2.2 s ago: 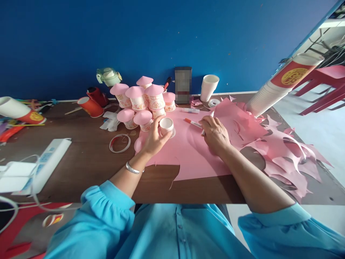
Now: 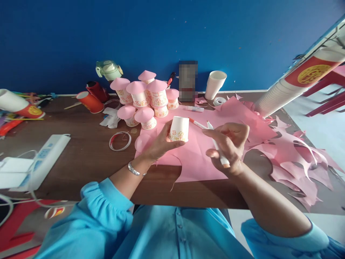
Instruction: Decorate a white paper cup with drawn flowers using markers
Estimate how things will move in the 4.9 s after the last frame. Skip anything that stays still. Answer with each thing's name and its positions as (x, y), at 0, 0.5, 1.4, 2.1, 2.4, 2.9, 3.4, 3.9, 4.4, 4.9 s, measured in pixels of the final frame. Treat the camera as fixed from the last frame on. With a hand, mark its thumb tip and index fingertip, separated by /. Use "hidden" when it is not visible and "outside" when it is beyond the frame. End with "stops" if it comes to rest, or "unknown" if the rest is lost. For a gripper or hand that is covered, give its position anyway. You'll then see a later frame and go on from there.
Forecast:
white marker with orange end: (218, 146) (221, 146) (220, 143) (206, 146) (203, 149) (202, 148) (213, 150) (213, 148) (215, 152) (209, 153)
left hand: (185, 142)/(180, 122) (186, 142)/(180, 124) (175, 134)/(180, 121) (178, 139)/(184, 122) (179, 142)/(188, 128) (185, 142)/(187, 126) (189, 145)/(182, 126) (190, 144)/(183, 127) (191, 147)/(184, 128) (192, 148)/(183, 130)
right hand: (211, 156)/(203, 131) (203, 139)/(205, 138) (206, 138)/(202, 133) (194, 142)/(192, 139) (196, 144)/(188, 141) (193, 147)/(187, 138) (201, 145)/(200, 136) (201, 147)/(198, 138) (202, 143)/(201, 142) (197, 143)/(195, 142)

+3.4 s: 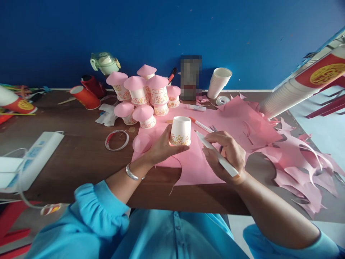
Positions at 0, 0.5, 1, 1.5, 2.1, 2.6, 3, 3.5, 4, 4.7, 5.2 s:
white marker with orange end: (218, 155) (218, 154) (220, 157) (213, 157) (210, 157) (212, 156) (216, 153) (219, 151) (219, 153) (208, 162) (206, 159)
left hand: (191, 147)/(183, 127) (191, 146)/(184, 128) (193, 149)/(185, 128) (193, 150)/(184, 131) (192, 152)/(184, 132) (193, 151)/(184, 132) (192, 150)/(186, 130) (186, 155)/(190, 134) (184, 154)/(190, 138) (192, 150)/(183, 132) (192, 152)/(184, 133)
right hand: (204, 148)/(204, 140) (204, 151)/(201, 142) (206, 146)/(205, 146) (200, 146)/(198, 146) (195, 147)/(195, 147) (197, 145)/(196, 145) (202, 142)/(201, 141) (204, 141)/(203, 141) (204, 142)/(202, 145) (195, 152)/(193, 150) (193, 147)/(194, 146)

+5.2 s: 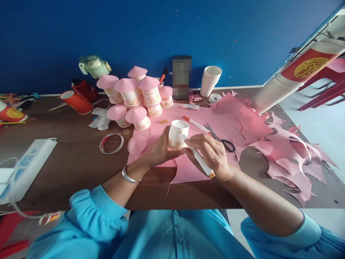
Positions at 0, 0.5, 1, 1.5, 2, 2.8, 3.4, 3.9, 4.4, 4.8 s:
white marker with orange end: (198, 157) (196, 159) (197, 159) (202, 157) (203, 156) (204, 155) (198, 161) (201, 159) (204, 154) (205, 153)
left hand: (186, 151)/(178, 133) (187, 150)/(176, 134) (183, 151)/(180, 131) (179, 150)/(178, 134) (176, 151)/(181, 131) (175, 151)/(180, 134) (187, 152)/(178, 136) (186, 151)/(182, 130) (181, 151)/(179, 134) (177, 153)/(181, 134)
right hand: (186, 146)/(185, 145) (185, 148)/(182, 148) (186, 150)/(183, 146) (189, 146)/(189, 148) (190, 145)/(189, 146) (192, 145)/(191, 144) (186, 149)/(184, 147) (189, 147)/(186, 147) (192, 144)/(190, 143) (192, 144)/(191, 143)

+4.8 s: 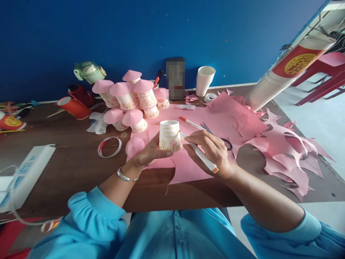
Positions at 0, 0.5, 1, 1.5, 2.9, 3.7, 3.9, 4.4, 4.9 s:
white paper cup with drawn flowers: (170, 135) (172, 136) (172, 137) (171, 136) (166, 129) (169, 131) (168, 130) (171, 132) (172, 134)
white marker with orange end: (199, 153) (200, 156) (200, 156) (198, 158) (196, 139) (193, 144) (195, 146) (202, 157) (201, 155)
left hand: (173, 154)/(177, 134) (177, 154)/(178, 130) (177, 156)/(179, 132) (177, 154)/(177, 136) (174, 144)/(172, 128) (172, 145)/(176, 129) (172, 145)/(176, 127) (175, 147)/(175, 126) (177, 149)/(179, 128)
right hand: (187, 144)/(185, 143) (187, 146)/(185, 145) (187, 147)/(184, 146) (184, 147)/(183, 148) (182, 145)/(182, 129) (182, 144)/(180, 134) (182, 148)/(179, 135) (188, 148)/(186, 147) (187, 146)/(187, 146)

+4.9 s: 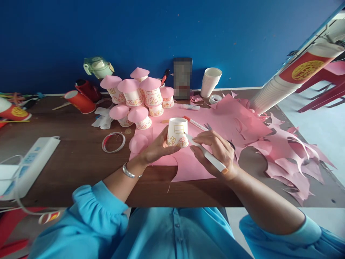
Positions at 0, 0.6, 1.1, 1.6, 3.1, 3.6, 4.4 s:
white marker with orange end: (207, 153) (208, 155) (207, 155) (205, 155) (192, 137) (194, 136) (206, 156)
left hand: (182, 147)/(184, 127) (182, 146)/(183, 126) (181, 146)/(182, 126) (181, 146)/(182, 128) (187, 149)/(184, 129) (186, 152)/(186, 135) (183, 144)/(176, 129)
right hand: (193, 144)/(193, 144) (194, 147)/(193, 143) (192, 145)/(190, 144) (192, 145)/(188, 143) (182, 149)/(182, 128) (181, 149)/(184, 128) (194, 146)/(190, 143)

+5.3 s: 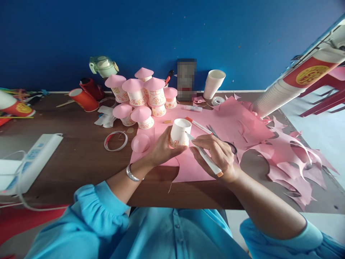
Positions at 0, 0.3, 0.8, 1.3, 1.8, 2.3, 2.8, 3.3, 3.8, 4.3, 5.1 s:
white marker with orange end: (205, 155) (205, 156) (202, 157) (205, 158) (204, 157) (209, 155) (210, 155) (211, 157) (210, 157) (200, 165) (198, 162)
left hand: (189, 146)/(180, 133) (189, 146)/(180, 132) (188, 144)/(179, 130) (185, 146)/(182, 132) (189, 148)/(182, 134) (183, 149)/(185, 137) (180, 149)/(187, 140) (177, 148)/(183, 138) (177, 146)/(183, 137) (182, 146)/(185, 132) (185, 146)/(184, 133)
right hand: (194, 146)/(192, 145) (194, 146)/(191, 146) (193, 148)/(189, 148) (191, 149)/(192, 146) (192, 148)/(191, 146) (197, 145)/(195, 143) (198, 145)/(197, 143) (197, 146)/(195, 146) (197, 147)/(195, 148) (189, 155)/(186, 153) (186, 154)/(183, 149)

